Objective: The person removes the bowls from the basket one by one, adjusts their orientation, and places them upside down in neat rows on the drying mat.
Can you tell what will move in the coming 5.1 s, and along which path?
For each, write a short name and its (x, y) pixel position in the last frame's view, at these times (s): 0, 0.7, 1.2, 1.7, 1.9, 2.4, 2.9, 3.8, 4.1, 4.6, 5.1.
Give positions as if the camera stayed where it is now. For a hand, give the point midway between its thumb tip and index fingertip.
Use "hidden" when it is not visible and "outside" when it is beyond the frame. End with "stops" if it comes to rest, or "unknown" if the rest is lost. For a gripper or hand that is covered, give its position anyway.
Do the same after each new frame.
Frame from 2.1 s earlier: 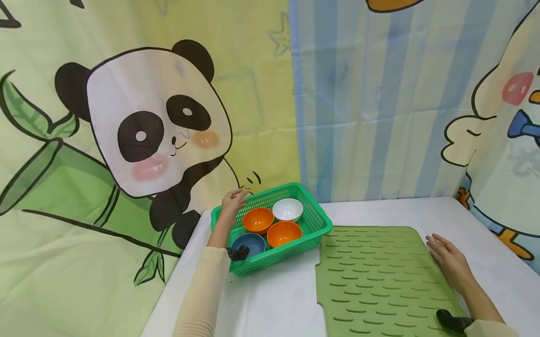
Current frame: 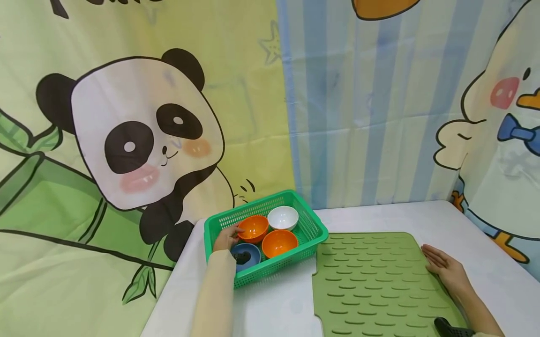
orange plastic bowl: (252, 229) (255, 215) (295, 214) (328, 246) (328, 251) (327, 243) (327, 244) (326, 245) (333, 241) (343, 234) (341, 229)
left hand: (242, 226) (241, 209) (281, 197) (317, 223) (321, 227) (321, 222) (322, 221) (324, 222) (323, 218) (313, 204) (321, 245)
right hand: (423, 253) (423, 253) (423, 252) (422, 252) (422, 252) (410, 216) (352, 269) (341, 254) (347, 249) (356, 232) (353, 232)

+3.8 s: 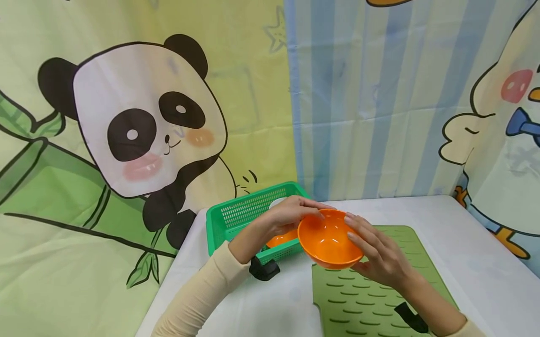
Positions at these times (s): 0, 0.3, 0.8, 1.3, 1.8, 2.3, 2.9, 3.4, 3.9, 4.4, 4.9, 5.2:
orange plastic bowl: (332, 239) (338, 235) (348, 228) (345, 224) (341, 231) (339, 235) (337, 235) (337, 234) (344, 234) (363, 239) (358, 244) (357, 249)
left hand: (326, 215) (325, 211) (316, 197) (324, 238) (331, 241) (334, 240) (333, 241) (332, 242) (339, 241) (360, 240) (357, 246) (354, 250)
right hand: (344, 247) (350, 242) (359, 226) (356, 226) (348, 235) (346, 238) (346, 236) (348, 232) (353, 226) (368, 222) (360, 230) (359, 233)

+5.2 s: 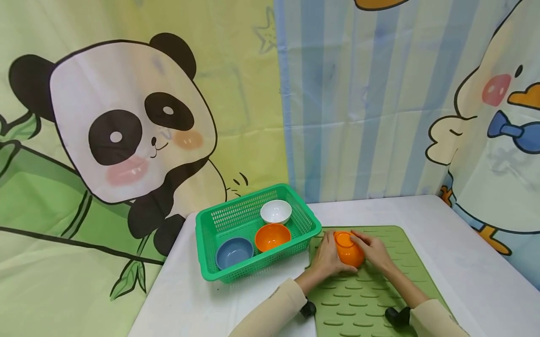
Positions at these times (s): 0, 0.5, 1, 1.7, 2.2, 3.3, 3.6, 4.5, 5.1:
left hand: (346, 251) (345, 253) (344, 254) (344, 254) (344, 251) (265, 180) (260, 197) (263, 208) (265, 211)
right hand: (351, 235) (349, 237) (350, 237) (347, 244) stops

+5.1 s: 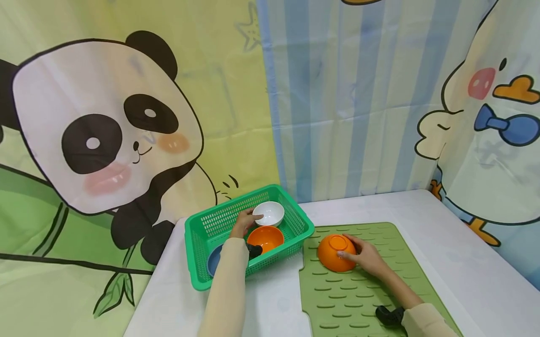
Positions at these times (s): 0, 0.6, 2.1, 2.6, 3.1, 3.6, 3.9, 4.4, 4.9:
white plastic bowl: (268, 214) (269, 214) (278, 198) (300, 212) (317, 241) (316, 247) stops
left hand: (257, 213) (255, 213) (262, 193) (287, 201) (303, 222) (303, 228) stops
right hand: (340, 245) (340, 245) (341, 245) (341, 245) (342, 245) (342, 244) (341, 237) (345, 242) (329, 265)

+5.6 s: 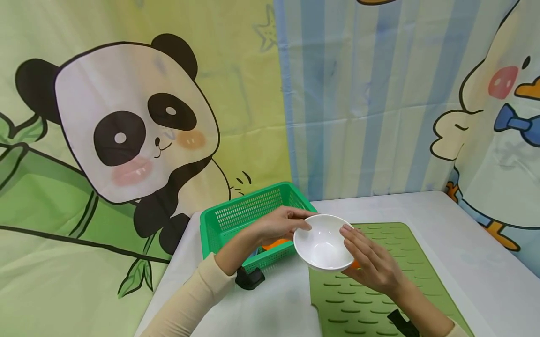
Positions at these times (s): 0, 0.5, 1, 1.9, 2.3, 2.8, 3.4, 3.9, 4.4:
white plastic bowl: (326, 243) (331, 242) (333, 245) (333, 244) (333, 249) (332, 261) (333, 268) stops
left hand: (315, 224) (314, 221) (305, 204) (326, 250) (329, 260) (326, 265) (325, 268) stops
right hand: (338, 256) (343, 250) (345, 248) (346, 245) (344, 246) (341, 254) (340, 259) stops

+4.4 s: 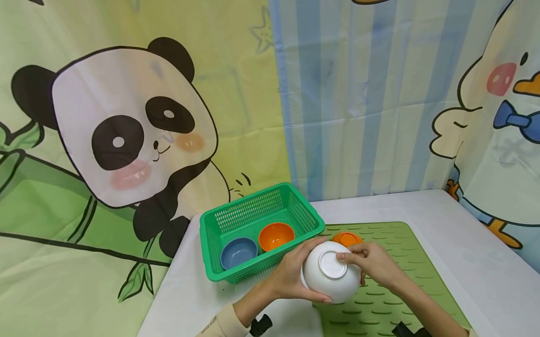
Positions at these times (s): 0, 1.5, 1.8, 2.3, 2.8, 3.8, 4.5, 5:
white plastic bowl: (332, 271) (339, 261) (353, 259) (374, 252) (384, 244) (397, 246) (398, 250) (398, 251)
left hand: (326, 271) (333, 260) (348, 258) (368, 252) (378, 243) (392, 248) (391, 254) (390, 254)
right hand: (337, 259) (347, 264) (360, 260) (380, 255) (388, 247) (395, 245) (395, 249) (396, 241)

